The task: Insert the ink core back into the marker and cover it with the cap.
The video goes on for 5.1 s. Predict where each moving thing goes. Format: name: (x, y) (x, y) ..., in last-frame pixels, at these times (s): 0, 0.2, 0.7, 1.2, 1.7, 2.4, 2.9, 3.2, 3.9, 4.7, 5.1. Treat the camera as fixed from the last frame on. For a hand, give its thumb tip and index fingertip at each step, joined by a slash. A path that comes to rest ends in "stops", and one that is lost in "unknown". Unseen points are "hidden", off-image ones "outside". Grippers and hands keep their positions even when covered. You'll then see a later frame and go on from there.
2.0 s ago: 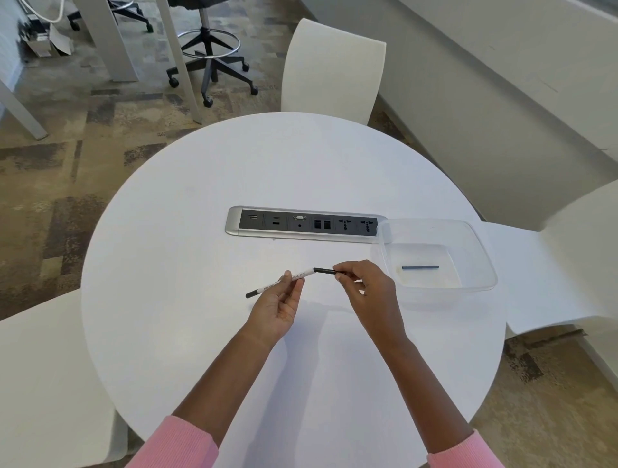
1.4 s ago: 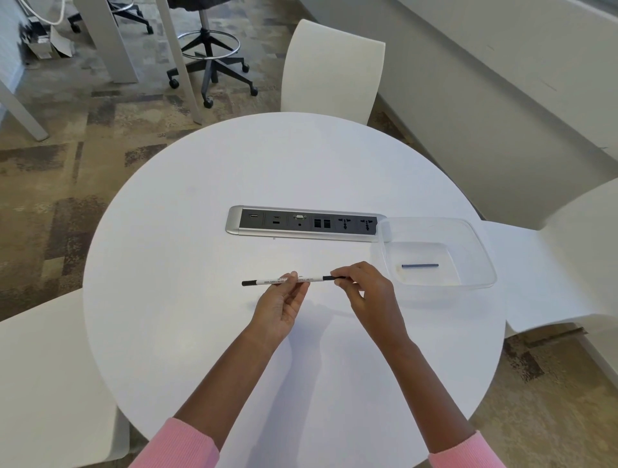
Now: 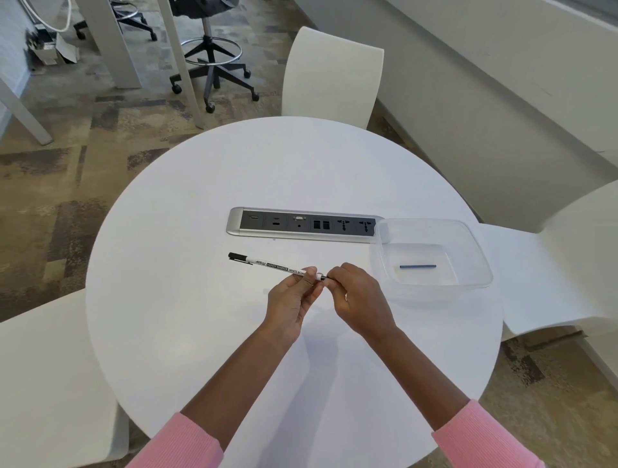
white marker with black cap: (276, 267) (277, 262) (278, 253) (269, 252) (269, 247) (281, 233) (277, 247) (278, 251) (282, 247) (279, 248) (280, 252)
small black marker end plug: (323, 278) (324, 275) (326, 273) (323, 267) (322, 265) (326, 266) (330, 259) (332, 254) (334, 257) (335, 260) (335, 262)
left hand: (317, 272)/(319, 271) (318, 270)/(320, 269) (320, 264)/(324, 267) (313, 257)/(314, 258) (312, 256)/(316, 259) (322, 256)/(326, 264) (293, 245)/(296, 242) (293, 245)/(297, 245) (301, 247)/(301, 248) (294, 245)/(297, 244) (298, 248)/(299, 250)
right hand: (330, 277)/(333, 288) (330, 275)/(330, 285) (327, 272)/(331, 288) (321, 267)/(324, 266) (325, 264)/(327, 273) (326, 270)/(326, 276) (333, 258)/(327, 258) (336, 250)/(335, 254) (336, 259)/(334, 275) (331, 259)/(336, 264) (333, 263)/(334, 283)

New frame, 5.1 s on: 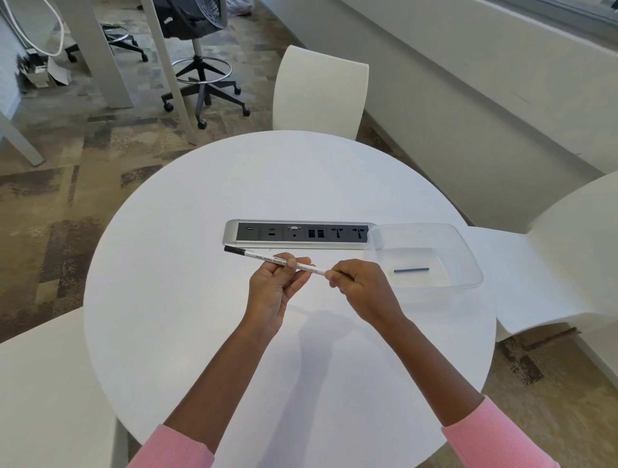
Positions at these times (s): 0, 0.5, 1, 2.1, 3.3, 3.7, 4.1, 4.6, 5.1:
white marker with black cap: (277, 261) (274, 262) (276, 262) (275, 256) (260, 256) (265, 258) (270, 255) (260, 260) (265, 261)
left hand: (294, 256)/(295, 257) (292, 257)/(294, 258) (291, 256)/(294, 256) (292, 252)/(298, 251) (305, 261)/(310, 259) (305, 260)/(310, 259) (310, 263)/(315, 267) (301, 267)/(307, 268) (305, 263)/(311, 265)
right hand: (328, 269)/(330, 288) (326, 268)/(321, 280) (329, 271)/(333, 278) (331, 265)/(331, 270) (324, 261)/(318, 271) (322, 266)/(325, 273) (322, 274)/(327, 291) (312, 276)/(314, 284) (323, 265)/(327, 277)

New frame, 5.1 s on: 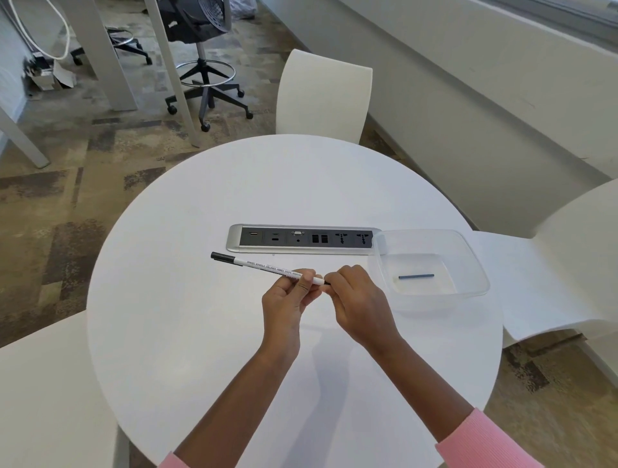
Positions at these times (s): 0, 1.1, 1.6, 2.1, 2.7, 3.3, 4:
white marker with black cap: (269, 269) (267, 275) (275, 270) (290, 279) (309, 296) stops
small black marker end plug: (326, 283) (321, 285) (322, 301) (323, 317) (314, 341) (318, 342) (312, 338)
left hand: (310, 272)/(316, 273) (303, 275)/(309, 276) (312, 277)/(318, 281) (312, 294)/(320, 306) (310, 314)/(328, 322) (280, 317)/(271, 293) (273, 301)/(264, 295)
right hand: (328, 274)/(332, 286) (320, 288)/(321, 287) (324, 285)/(328, 302) (317, 297)/(320, 330) (307, 296)/(304, 301) (317, 302)/(318, 304) (313, 300)/(314, 300)

